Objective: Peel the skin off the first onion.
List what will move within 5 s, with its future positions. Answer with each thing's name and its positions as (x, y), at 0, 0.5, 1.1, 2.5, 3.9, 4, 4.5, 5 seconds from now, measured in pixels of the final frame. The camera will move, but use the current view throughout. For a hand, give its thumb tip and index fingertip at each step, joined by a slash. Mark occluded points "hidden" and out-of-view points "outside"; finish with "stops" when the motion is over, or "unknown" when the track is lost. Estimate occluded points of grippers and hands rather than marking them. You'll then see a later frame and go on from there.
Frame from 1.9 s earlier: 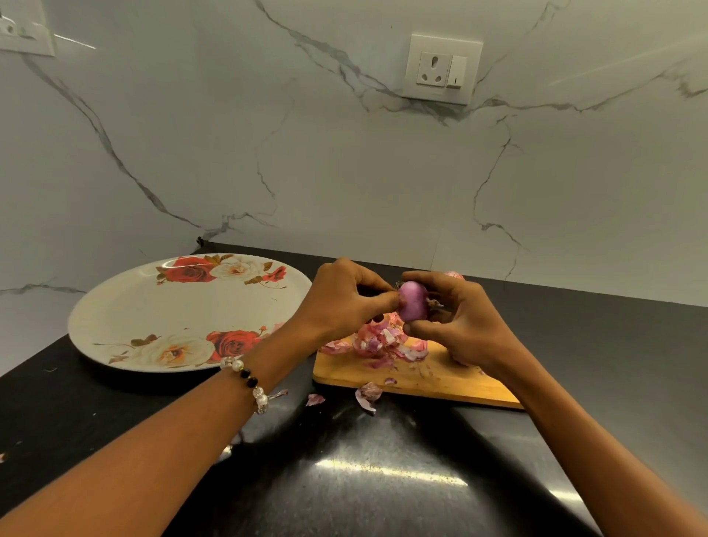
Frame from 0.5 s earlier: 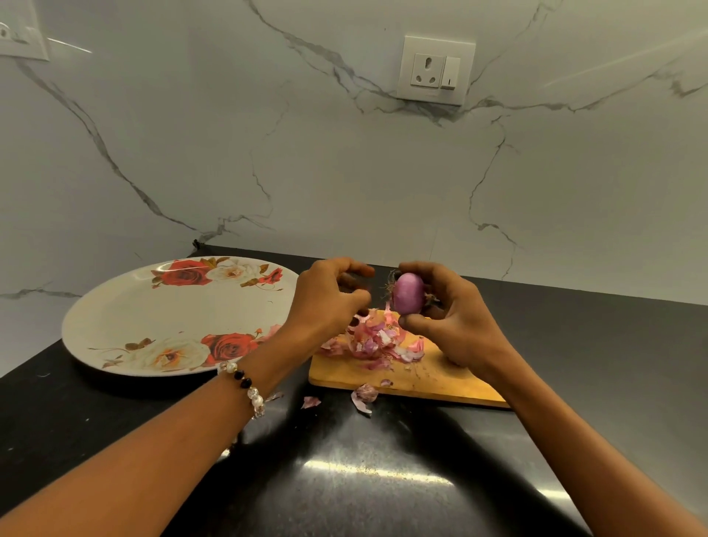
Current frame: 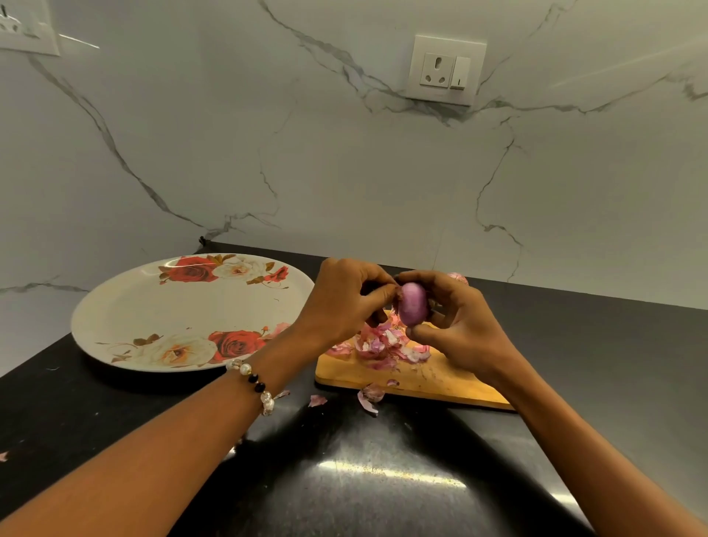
bright purple onion: (413, 303) (419, 297) (415, 297) (405, 299) (406, 292) stops
left hand: (398, 287)/(398, 281) (376, 270)/(390, 280) (402, 302)/(395, 266) (355, 279)/(370, 276) (375, 286)/(390, 294) (372, 289)/(390, 298) (366, 298)/(397, 292) (393, 291)/(393, 287)
right hand: (403, 334)/(401, 280) (405, 327)/(410, 275) (399, 318)/(413, 267) (401, 313)/(404, 283) (414, 288)/(399, 275) (414, 290)/(400, 276) (419, 282)/(403, 267) (403, 300)/(404, 273)

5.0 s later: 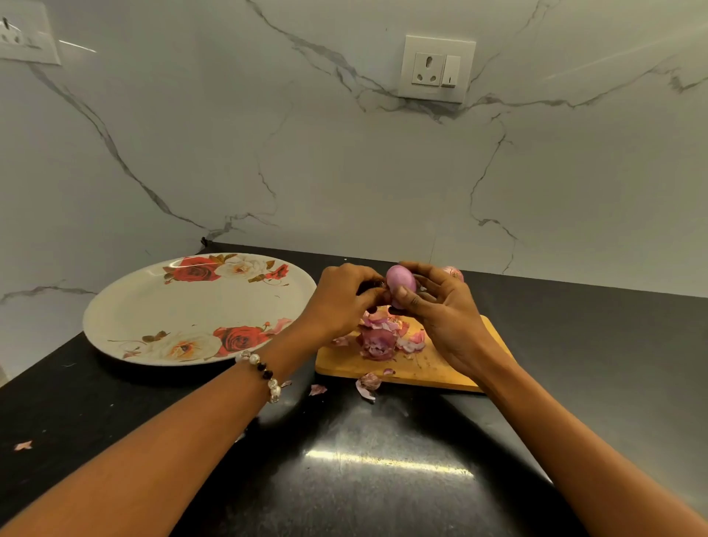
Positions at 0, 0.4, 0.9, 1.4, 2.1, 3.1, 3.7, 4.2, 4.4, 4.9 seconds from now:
bright purple onion: (400, 282) (404, 279) (395, 281) (407, 287) (424, 282) (421, 283) (409, 283) (423, 274) (427, 274) (424, 283)
left hand: (388, 285)/(388, 282) (378, 278)/(386, 283) (366, 284)/(382, 292) (379, 296)/(377, 297) (389, 292)/(397, 286) (363, 273)/(370, 266) (386, 276)/(390, 279) (394, 293)/(384, 297) (389, 296)/(385, 289) (394, 303)/(385, 304)
right hand: (397, 293)/(398, 267) (398, 290)/(396, 256) (385, 302)/(388, 256) (397, 299)/(395, 266) (432, 274)/(416, 266) (419, 286)/(415, 260) (409, 289)/(402, 263) (418, 287)/(420, 253) (415, 291)/(422, 252) (410, 303)/(419, 259)

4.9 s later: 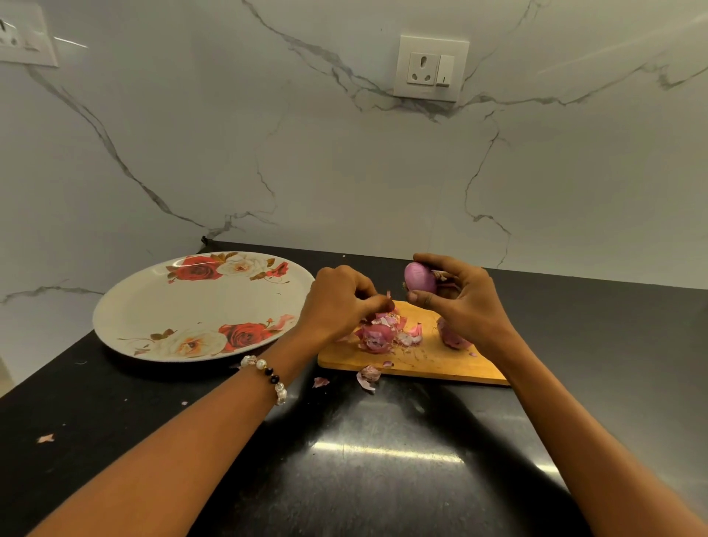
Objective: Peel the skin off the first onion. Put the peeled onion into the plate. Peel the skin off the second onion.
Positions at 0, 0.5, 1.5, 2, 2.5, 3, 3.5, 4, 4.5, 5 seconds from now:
bright purple onion: (420, 279) (387, 278) (253, 305) stops
dull pinkish-red onion: (454, 333) (454, 333) (454, 333) (454, 333) (454, 333) (454, 333) (454, 333) (456, 330) (437, 324) (423, 331)
small bunch of onion peels: hidden (262, 369) (262, 369) (262, 369) (253, 372) (295, 382) (339, 392) stops
left hand: (392, 299)/(383, 300) (295, 254)/(298, 256) (217, 275)/(219, 279) (222, 284)/(224, 286) (223, 289)/(225, 292) (245, 292)/(244, 289) (367, 321)/(367, 305) (416, 323)/(409, 309) (422, 313)/(420, 296) (417, 320)/(422, 307)
right hand: (407, 299)/(415, 256) (369, 289)/(382, 260) (284, 298)/(289, 305) (286, 334)/(275, 339) (243, 374)/(249, 364) (288, 401)/(286, 390) (456, 278)/(472, 296) (442, 349)/(436, 308) (426, 349)/(426, 304) (415, 349)/(414, 307)

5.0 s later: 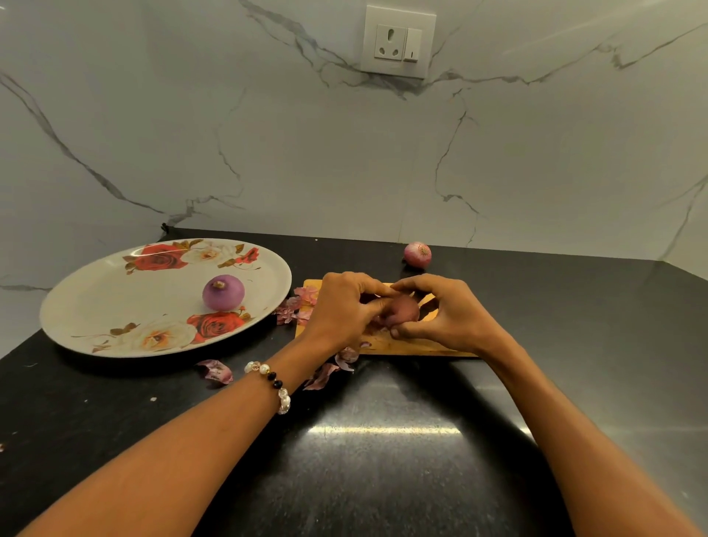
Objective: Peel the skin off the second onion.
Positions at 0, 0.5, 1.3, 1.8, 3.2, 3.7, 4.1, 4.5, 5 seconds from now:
dull pinkish-red onion: (399, 310) (401, 313) (405, 299) (399, 301) (401, 288) (400, 292) (407, 285) stops
left hand: (393, 300)/(397, 286) (384, 288)/(386, 283) (397, 287)/(401, 266) (384, 273)/(387, 268) (387, 276)/(392, 265) (376, 272)/(384, 270) (368, 268)/(376, 266) (363, 266)/(368, 257) (397, 290)/(394, 277)
right hand: (391, 328)/(389, 287) (391, 332)/(388, 285) (400, 318)/(395, 280) (393, 317)/(386, 275) (414, 288)/(396, 271) (401, 299)/(391, 276) (409, 288)/(399, 269) (410, 287)/(403, 267) (413, 282)/(398, 277)

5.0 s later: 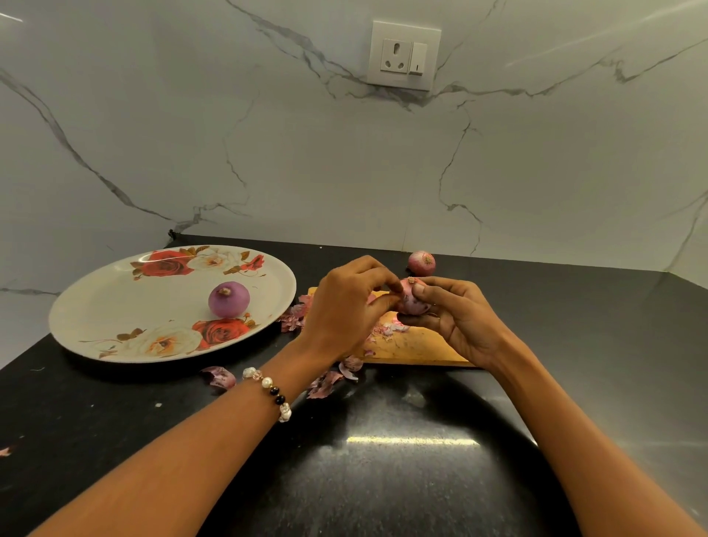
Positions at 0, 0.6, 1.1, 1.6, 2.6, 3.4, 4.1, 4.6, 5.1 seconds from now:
left hand: (401, 299)/(399, 286) (391, 296)/(390, 289) (397, 299)/(395, 280) (402, 299)/(393, 291) (393, 288)/(391, 276) (392, 297)/(390, 283) (379, 271)/(376, 261) (388, 290)/(393, 285) (376, 292)/(381, 281)
right hand: (417, 291)/(403, 286) (422, 285)/(409, 285) (425, 282)/(417, 280) (415, 281)/(403, 284) (416, 305)/(404, 278) (413, 312)/(399, 277) (425, 302)/(413, 263) (424, 308)/(410, 260) (422, 295)/(417, 261)

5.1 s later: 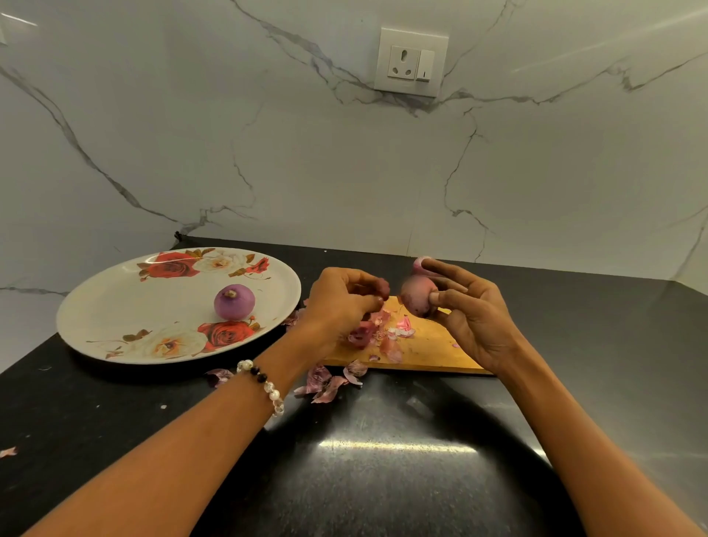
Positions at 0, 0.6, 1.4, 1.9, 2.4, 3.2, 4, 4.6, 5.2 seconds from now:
dull pinkish-red onion: (418, 295) (412, 304) (411, 304) (408, 306) (414, 297) (411, 304) (414, 307) (413, 306) (418, 315)
left hand: (382, 297)/(387, 286) (404, 296)/(407, 280) (401, 301)/(400, 286) (397, 302)/(389, 297) (389, 288)/(394, 277) (393, 293)/(396, 282) (399, 294)/(404, 281) (401, 291)/(409, 278) (404, 297)/(413, 294)
right hand: (427, 301)/(422, 266) (416, 311)/(410, 283) (401, 327)/(406, 283) (398, 325)/(403, 281) (414, 312)/(410, 276) (419, 313)/(407, 283) (427, 298)/(405, 280) (427, 293)/(403, 283) (432, 290)/(402, 295)

